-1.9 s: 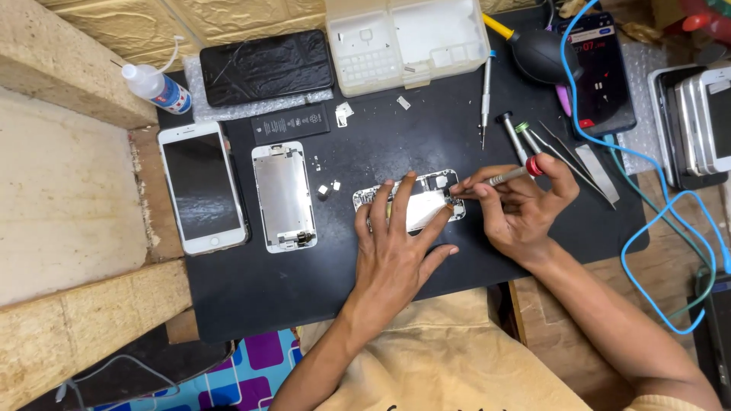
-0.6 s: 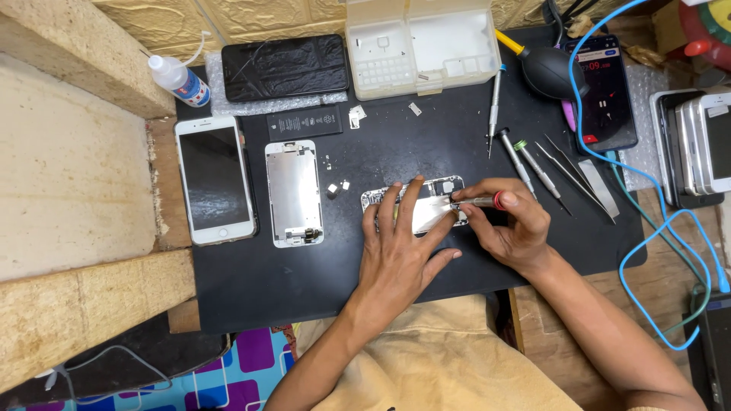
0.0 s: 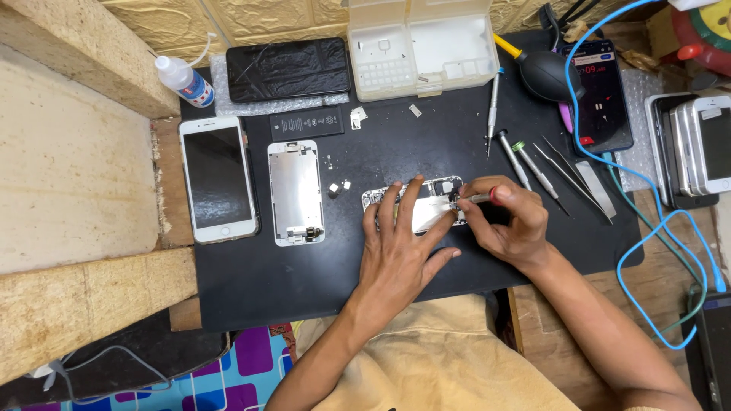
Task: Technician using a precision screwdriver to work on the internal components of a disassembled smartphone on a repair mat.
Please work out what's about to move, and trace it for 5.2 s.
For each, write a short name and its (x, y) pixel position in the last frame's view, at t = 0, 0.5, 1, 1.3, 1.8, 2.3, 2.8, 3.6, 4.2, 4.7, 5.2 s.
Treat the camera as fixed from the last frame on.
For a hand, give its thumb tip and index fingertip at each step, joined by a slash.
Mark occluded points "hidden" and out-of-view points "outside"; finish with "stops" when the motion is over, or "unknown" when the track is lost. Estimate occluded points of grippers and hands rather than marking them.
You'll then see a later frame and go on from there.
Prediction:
red-capped precision screwdriver: (477, 199) (481, 194) (481, 197) (480, 196) (480, 201) (465, 209) (537, 152) (539, 122) (544, 105) stops
left hand: (459, 249)/(453, 214) (460, 249)/(454, 213) (459, 249)/(453, 214) (460, 249)/(454, 213) (467, 246)/(445, 191) (466, 233)/(443, 182) stops
right hand: (463, 201)/(495, 186) (466, 197)/(501, 176) (465, 199)/(501, 183) (464, 199)/(498, 183) (473, 197)/(462, 190) (463, 196)/(454, 190) (525, 152)/(510, 144) (537, 131)/(524, 119) (527, 102)/(544, 104) stops

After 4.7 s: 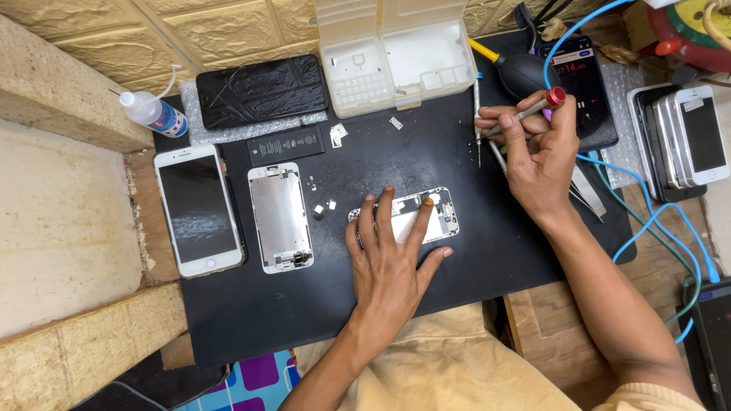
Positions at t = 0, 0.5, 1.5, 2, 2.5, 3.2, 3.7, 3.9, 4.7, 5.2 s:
red-capped precision screwdriver: (523, 114) (522, 114) (523, 115) (490, 137) (507, 131) (477, 138) (474, 174) (464, 214) (462, 218) (477, 213)
right hand: (507, 111)/(526, 114) (504, 111)/(525, 115) (508, 112)/(528, 114) (474, 135)/(494, 138) (498, 126)/(511, 132) (476, 146)/(487, 152) (465, 187)/(459, 177) (460, 223)/(455, 213) (459, 225)/(457, 212) (471, 221)/(463, 212)

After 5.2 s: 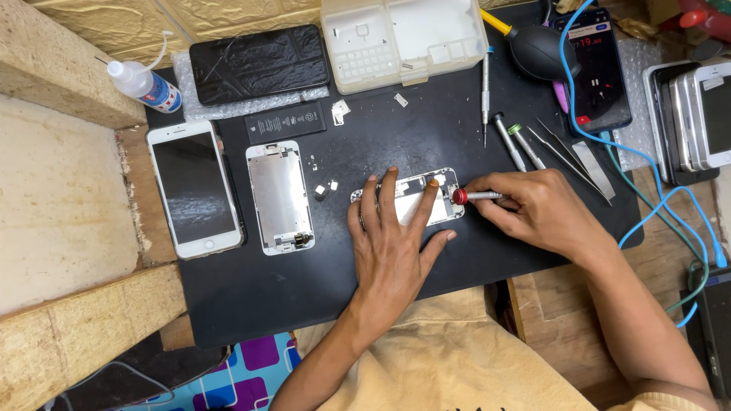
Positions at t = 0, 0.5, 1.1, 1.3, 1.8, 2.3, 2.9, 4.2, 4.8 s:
red-capped precision screwdriver: (484, 195) (470, 206) (476, 207) (483, 199) (468, 205) (480, 191) (517, 170) (507, 178) (504, 182)
right hand: (478, 203)/(469, 194) (473, 209)/(459, 199) (472, 210)/(460, 202) (476, 205)/(465, 198) (470, 211)/(461, 200) (468, 204)/(464, 193) (507, 171)/(525, 165) (496, 181)/(517, 176) (493, 187)/(509, 180)

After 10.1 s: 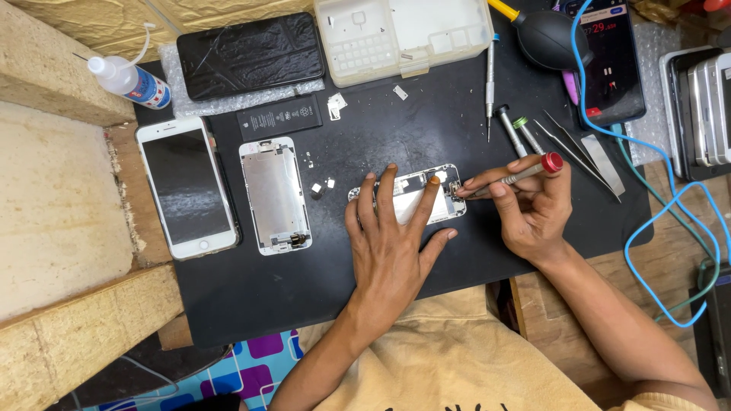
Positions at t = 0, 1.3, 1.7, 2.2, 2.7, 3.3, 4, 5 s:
right hand: (497, 181)/(516, 176) (495, 186)/(514, 177) (499, 183)/(517, 173) (501, 183)/(519, 176) (498, 185)/(518, 180) (499, 181)/(515, 173) (501, 180)/(512, 167) (496, 181)/(506, 165)

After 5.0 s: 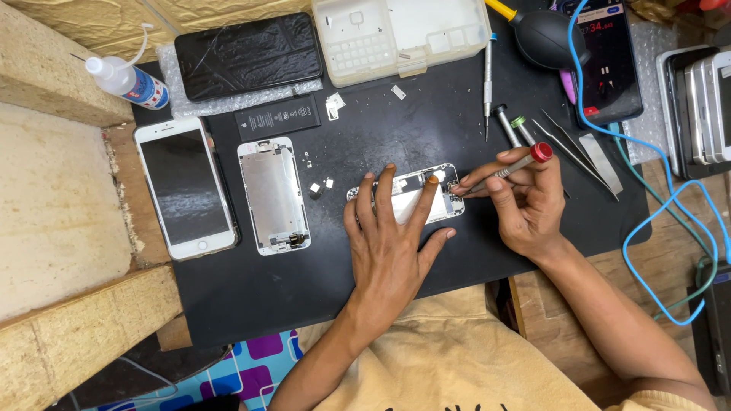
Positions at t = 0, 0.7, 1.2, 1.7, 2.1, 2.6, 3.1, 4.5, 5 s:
left hand: (452, 226)/(433, 177) (453, 226)/(432, 178) (453, 227)/(433, 177) (453, 226)/(433, 177) (453, 226)/(434, 177) (453, 226)/(434, 176) (453, 229)/(434, 179) (468, 237)/(453, 192) (467, 238)/(457, 191)

